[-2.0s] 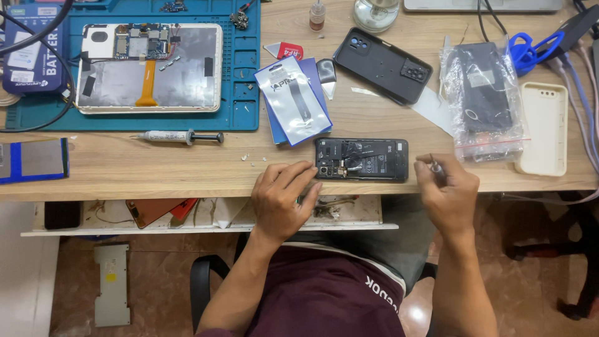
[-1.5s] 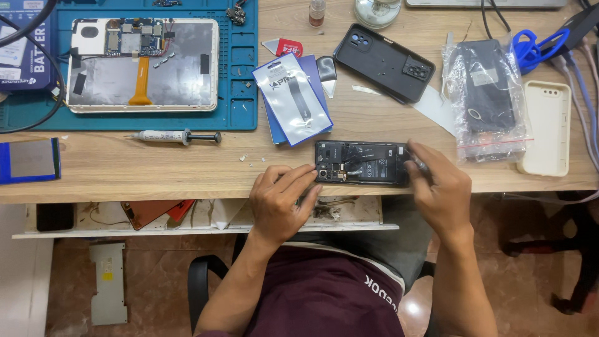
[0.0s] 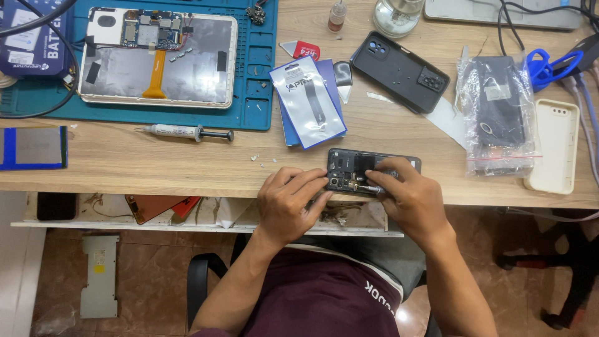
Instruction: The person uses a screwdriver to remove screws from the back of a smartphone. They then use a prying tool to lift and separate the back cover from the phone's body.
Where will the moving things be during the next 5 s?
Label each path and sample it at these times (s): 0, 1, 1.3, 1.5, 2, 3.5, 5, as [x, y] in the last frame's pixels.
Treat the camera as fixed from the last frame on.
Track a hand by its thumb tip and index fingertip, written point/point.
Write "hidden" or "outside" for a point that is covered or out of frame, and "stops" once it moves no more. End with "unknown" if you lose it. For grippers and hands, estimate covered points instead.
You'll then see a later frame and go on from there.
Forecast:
precision screwdriver: [372, 189] [411, 170] [436, 158] [426, 164] [370, 172] [369, 170] [346, 162]
right hand: [378, 185]/[370, 175] [396, 170]/[399, 157] [434, 165]/[442, 151] [424, 172]/[429, 151] [371, 175]/[367, 168] [365, 170]/[364, 164] [344, 167]/[338, 147]

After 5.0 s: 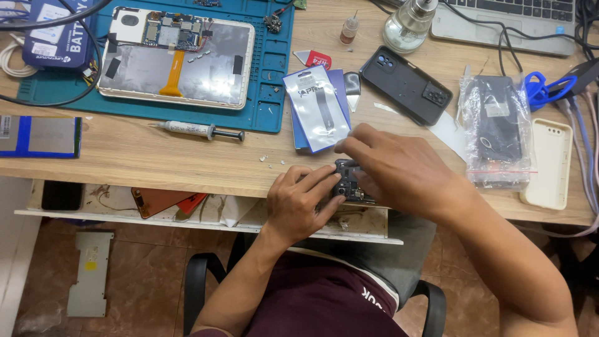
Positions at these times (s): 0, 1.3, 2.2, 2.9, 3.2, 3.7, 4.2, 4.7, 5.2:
precision screwdriver: [356, 165] [362, 164] [365, 167] [440, 168] [436, 182] [421, 181] [413, 175] stops
black smartphone with exposed internals: [374, 183] [376, 184] [376, 184] [366, 181] [366, 182] [358, 181] stops
left hand: [342, 194]/[339, 176] [341, 195]/[340, 177] [341, 196]/[339, 176] [334, 185]/[329, 175] [387, 207]/[397, 189] [370, 204]/[387, 192] stops
right hand: [353, 170]/[349, 150] [357, 169]/[358, 155] [363, 169]/[364, 164] [440, 174]/[446, 171] [434, 184]/[437, 180] [422, 182]/[427, 180] [413, 181]/[416, 173] [409, 176]/[417, 170] [412, 174]/[415, 165]

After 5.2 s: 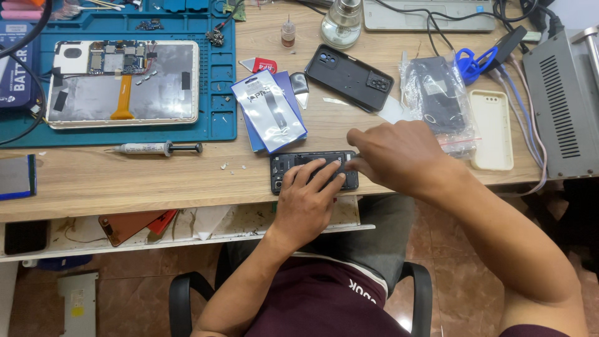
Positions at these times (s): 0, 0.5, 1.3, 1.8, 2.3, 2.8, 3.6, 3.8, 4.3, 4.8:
precision screwdriver: [359, 157] [359, 155] [360, 154] [365, 158] stops
left hand: [330, 193]/[344, 178] [330, 195]/[344, 179] [331, 195]/[344, 178] [334, 194]/[344, 179] [343, 182]/[343, 167] [349, 176]/[345, 162] stops
right hand: [358, 157]/[361, 148] [361, 155]/[354, 140] [364, 158]/[350, 138] [365, 161]/[353, 137] [372, 163]/[368, 150] [373, 164]/[375, 158] [373, 164]/[375, 160] [374, 163]/[376, 159] [373, 163]/[376, 160] [367, 166]/[370, 156]

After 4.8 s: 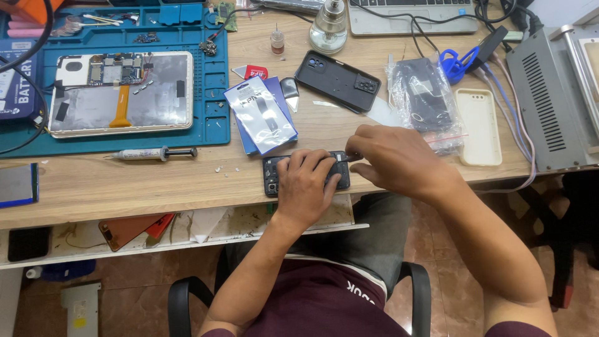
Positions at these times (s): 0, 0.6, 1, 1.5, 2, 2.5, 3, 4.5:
right hand: [355, 163]/[357, 154] [350, 158]/[342, 141] [351, 159]/[343, 144] [353, 162]/[346, 148] [353, 162]/[347, 148] [352, 164]/[344, 147] [359, 163]/[358, 153] [358, 158]/[352, 143]

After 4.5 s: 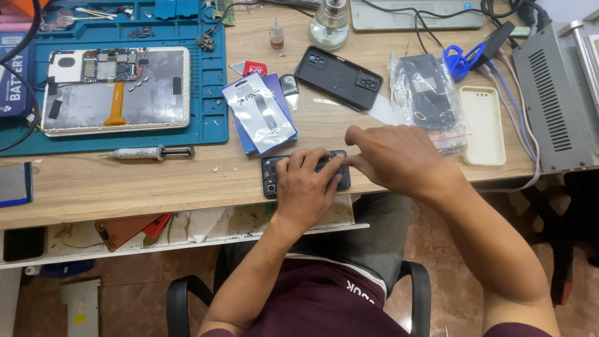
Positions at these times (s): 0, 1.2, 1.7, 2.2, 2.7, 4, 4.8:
left hand: [337, 177]/[339, 160] [337, 177]/[336, 167] [337, 177]/[334, 165] [338, 176]/[333, 164] [338, 176]/[333, 163] [332, 170]/[328, 172] [331, 170]/[327, 172]
right hand: [359, 159]/[353, 143] [358, 159]/[351, 143] [359, 163]/[353, 148] [357, 166]/[357, 145] [364, 166]/[364, 159] [362, 150]/[362, 151] [356, 147]/[357, 140]

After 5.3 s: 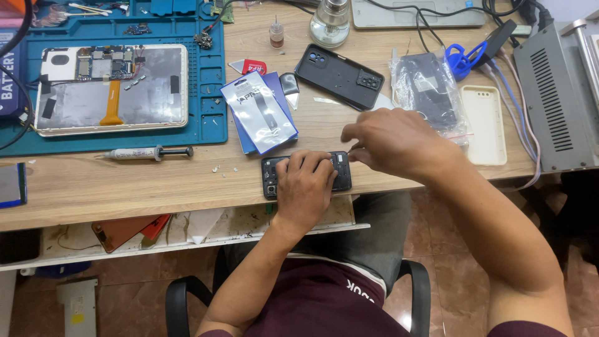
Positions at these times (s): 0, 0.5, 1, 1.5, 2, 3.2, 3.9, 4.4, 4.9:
precision screwdriver: [358, 146] [359, 144] [360, 142] [362, 145] [363, 149] [369, 148] [367, 154] [364, 150] [378, 138]
left hand: [332, 171]/[330, 173] [333, 172]/[329, 174] [333, 171]/[330, 174] [333, 170]/[330, 174] [334, 171]/[329, 173] [331, 167]/[331, 165] [331, 163]/[331, 159] [331, 163]/[330, 161] [339, 117]/[336, 116]
right hand: [356, 147]/[359, 144] [355, 146]/[363, 146] [360, 147]/[356, 135] [361, 151]/[352, 134] [364, 152]/[357, 135] [372, 152]/[374, 147] [368, 157]/[365, 152] [370, 152]/[364, 146] [378, 141]/[380, 134]

